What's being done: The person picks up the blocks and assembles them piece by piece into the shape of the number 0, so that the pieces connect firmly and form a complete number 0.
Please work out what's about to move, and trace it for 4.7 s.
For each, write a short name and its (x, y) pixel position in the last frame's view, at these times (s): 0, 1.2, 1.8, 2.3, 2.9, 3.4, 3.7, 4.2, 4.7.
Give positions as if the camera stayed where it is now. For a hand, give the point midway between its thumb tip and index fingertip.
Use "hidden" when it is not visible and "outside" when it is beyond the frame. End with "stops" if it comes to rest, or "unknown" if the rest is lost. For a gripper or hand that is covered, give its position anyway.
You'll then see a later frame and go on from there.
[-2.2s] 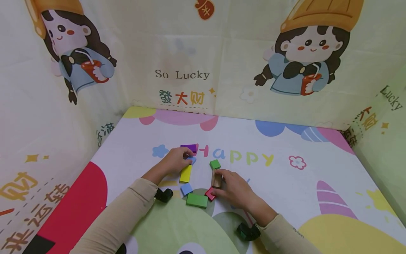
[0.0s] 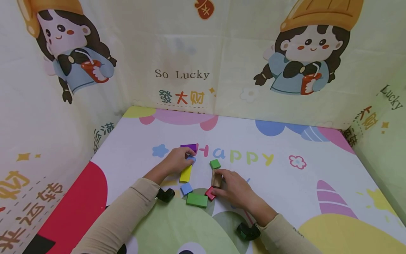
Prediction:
left hand: (193, 160) (192, 155) (188, 147) stops

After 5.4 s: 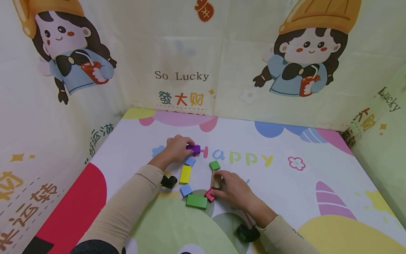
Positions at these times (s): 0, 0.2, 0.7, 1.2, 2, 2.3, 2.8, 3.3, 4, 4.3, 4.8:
purple rectangular block: (193, 150) (195, 150) (199, 151) (201, 151) (205, 153) (205, 154) (206, 155) stops
left hand: (193, 149) (195, 150) (199, 151) (202, 152) (205, 155) (205, 155) (206, 156) stops

